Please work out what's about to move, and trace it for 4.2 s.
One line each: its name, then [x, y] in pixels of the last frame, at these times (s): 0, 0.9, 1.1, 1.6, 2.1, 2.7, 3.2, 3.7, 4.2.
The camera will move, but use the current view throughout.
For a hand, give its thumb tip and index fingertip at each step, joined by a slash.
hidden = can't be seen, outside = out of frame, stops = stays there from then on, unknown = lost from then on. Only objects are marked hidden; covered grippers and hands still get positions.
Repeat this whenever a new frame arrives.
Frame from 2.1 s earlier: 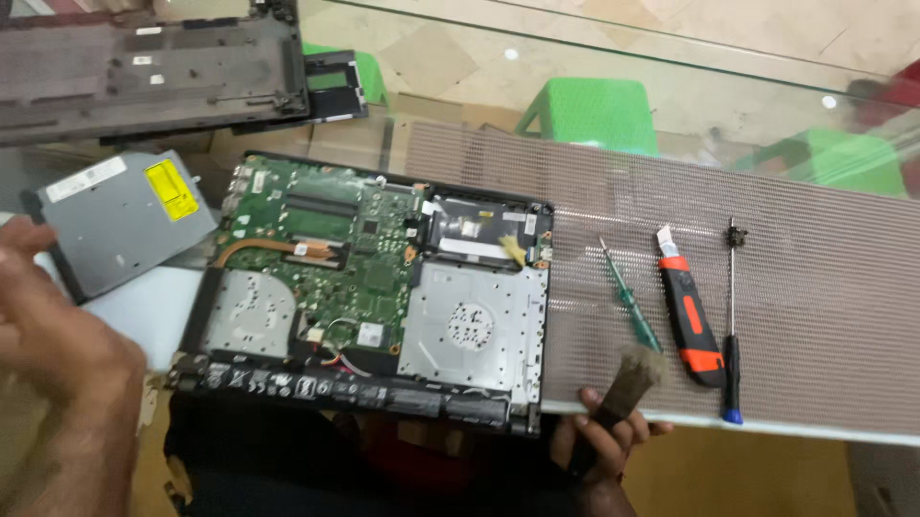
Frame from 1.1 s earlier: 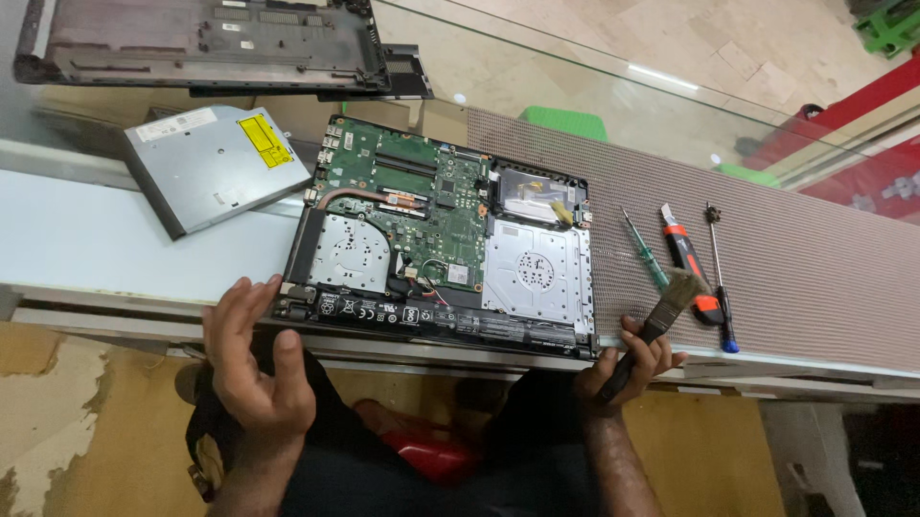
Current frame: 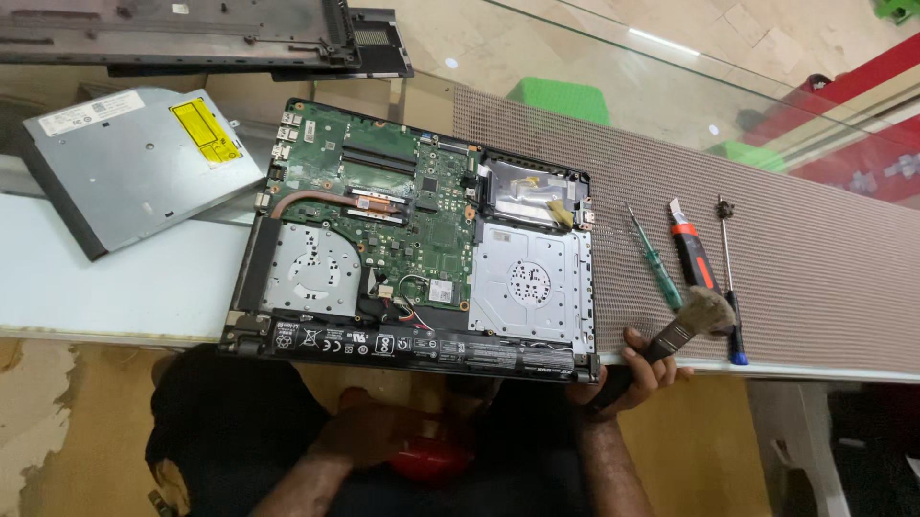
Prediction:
black-handled paintbrush: [658, 349] [662, 352] [661, 353] [663, 348] [656, 351] [647, 360] [639, 357] [638, 358] [637, 350]
left hand: [404, 443]/[426, 422] [419, 436]/[412, 425] [410, 433]/[405, 421] [413, 421]/[399, 415] [411, 418]/[408, 413] [397, 421]/[395, 424] [397, 432]/[396, 438] [404, 435]/[410, 419] [428, 512]/[454, 458]

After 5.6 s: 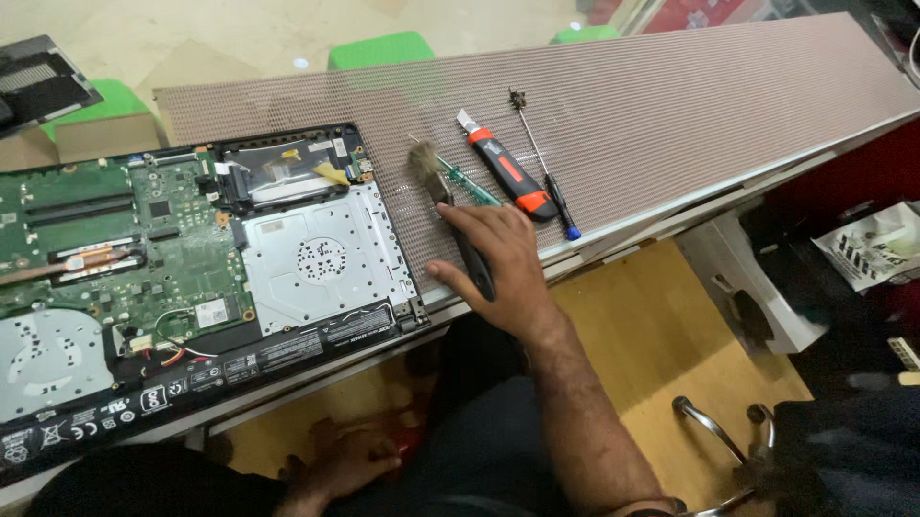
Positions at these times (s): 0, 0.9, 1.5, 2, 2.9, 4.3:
long screwdriver with black and blue handle: [543, 165] [543, 165] [566, 165] [598, 170] [364, 443] [378, 445]
left hand: [396, 459]/[397, 460] [392, 458]/[395, 455] [392, 456]/[389, 458] [393, 451]/[399, 439] outside outside
right hand: [431, 268]/[443, 210] [545, 250]/[544, 222] [589, 203]/[591, 199] [637, 228]/[613, 225] [499, 378]/[469, 379] [483, 402]/[481, 369]

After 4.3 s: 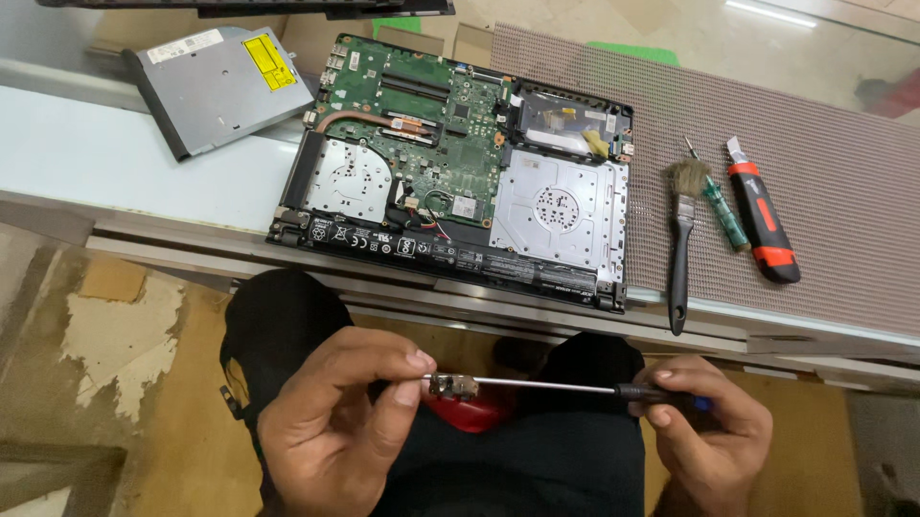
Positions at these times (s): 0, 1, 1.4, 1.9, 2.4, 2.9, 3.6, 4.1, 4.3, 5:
long screwdriver with black and blue handle: [568, 386] [570, 391] [570, 394] [566, 392] [563, 394] [563, 393] [557, 382] [543, 368] [542, 368] [528, 359]
left hand: [416, 378]/[423, 370] [424, 384]/[435, 373] [423, 397]/[434, 380] [433, 402]/[436, 392] [448, 422]/[450, 405] [430, 425]/[433, 404] [440, 392]/[428, 371] [424, 360]/[411, 347] [426, 362]/[405, 350] [414, 330]/[399, 323]
right hand: [651, 413]/[659, 383] [650, 408]/[644, 386] [648, 412]/[654, 386] [645, 410]/[656, 386] [640, 402]/[641, 377] [649, 415]/[664, 391] [638, 418]/[662, 395] [622, 415]/[643, 391] [620, 414]/[641, 390] [602, 420]/[627, 397]

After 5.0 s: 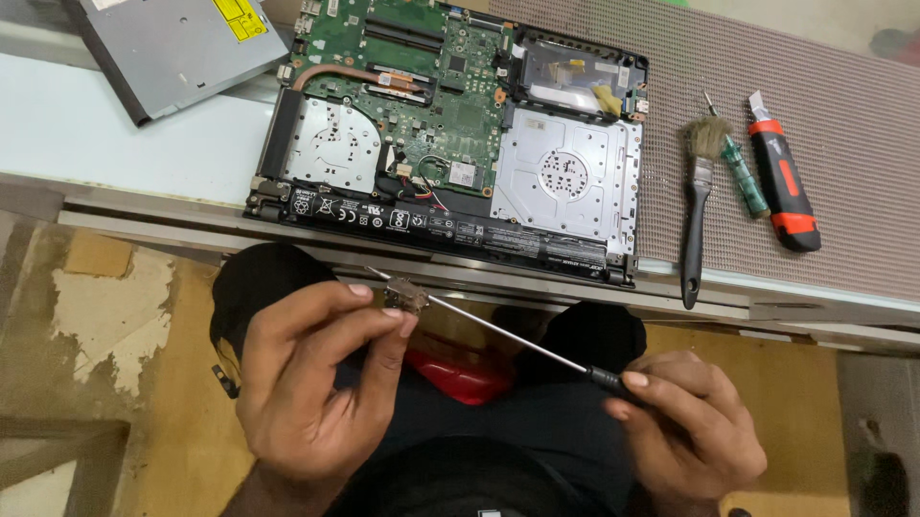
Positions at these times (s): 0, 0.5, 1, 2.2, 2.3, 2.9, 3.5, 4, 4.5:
long screwdriver with black and blue handle: [532, 346] [537, 348] [524, 342] [504, 313] [505, 317] [506, 317] [500, 319] [521, 332] [522, 347]
left hand: [406, 317]/[389, 310] [398, 317]/[374, 310] [388, 296]/[372, 288] [372, 279]/[361, 275] [373, 285]/[356, 278] [374, 268]/[356, 260] [367, 264]/[358, 271] [331, 303]/[313, 300] [350, 315]/[332, 283]
right hand: [608, 402]/[635, 378] [610, 396]/[641, 378] [588, 396]/[619, 378] [578, 365]/[597, 350] [578, 368]/[598, 349] [575, 370]/[596, 357] [570, 371]/[591, 360] [600, 373]/[612, 358] [605, 384]/[613, 361]

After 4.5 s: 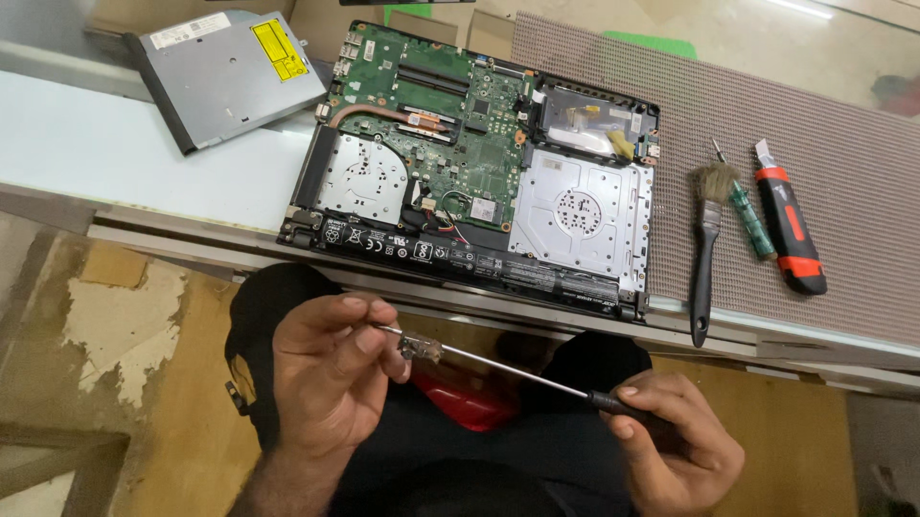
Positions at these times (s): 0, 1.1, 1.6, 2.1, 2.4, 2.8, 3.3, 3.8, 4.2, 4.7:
long screwdriver with black and blue handle: [538, 378] [589, 351] [587, 336] [603, 316] [672, 297] [730, 253] [791, 89] outside [633, 41] [614, 47]
left hand: [375, 340]/[361, 309] [412, 332]/[406, 305] [419, 313]/[419, 289] [448, 295]/[451, 274] [414, 249]/[435, 242] [467, 227]/[453, 204] [312, 274]/[323, 269] [467, 117]/[489, 100] [493, 136]/[521, 122] [503, 130]/[522, 111]
right hand: [617, 418]/[625, 396] [719, 388]/[684, 360] [718, 374]/[683, 349] [744, 354]/[699, 331] [810, 331]/[763, 309] [893, 271]/[845, 253] outside outside outside outside

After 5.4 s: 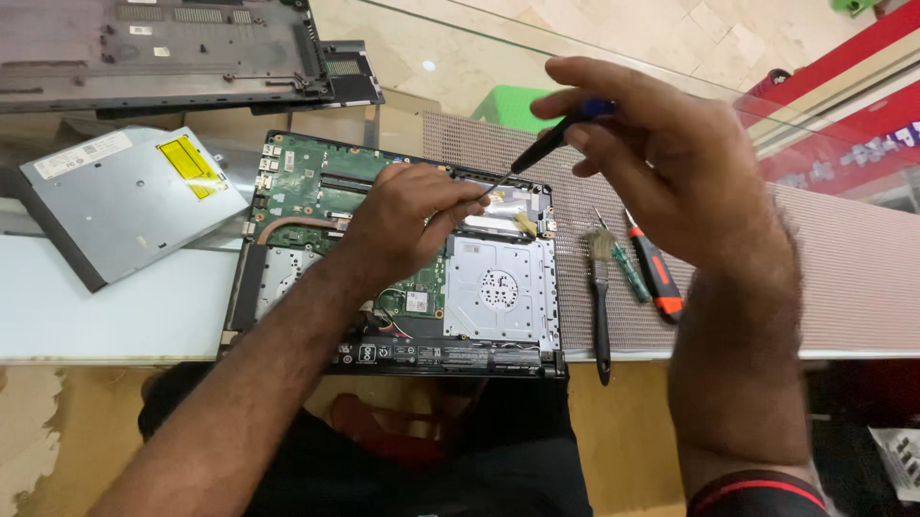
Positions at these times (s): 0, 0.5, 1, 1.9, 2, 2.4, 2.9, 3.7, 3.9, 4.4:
left hand: [475, 215]/[485, 198] [479, 219]/[487, 202] [474, 217]/[477, 209] [471, 220]/[477, 206] [472, 220]/[477, 208] [470, 220]/[474, 210] [470, 220]/[474, 208] [467, 220]/[466, 217] stops
right hand: [569, 143]/[555, 79] [545, 147]/[568, 135] [510, 153]/[582, 152] [529, 174]/[551, 133] [539, 149]/[573, 141] [518, 155]/[574, 155] [520, 121]/[586, 124] [524, 145]/[573, 119] [523, 126]/[598, 163] [531, 146]/[545, 87]

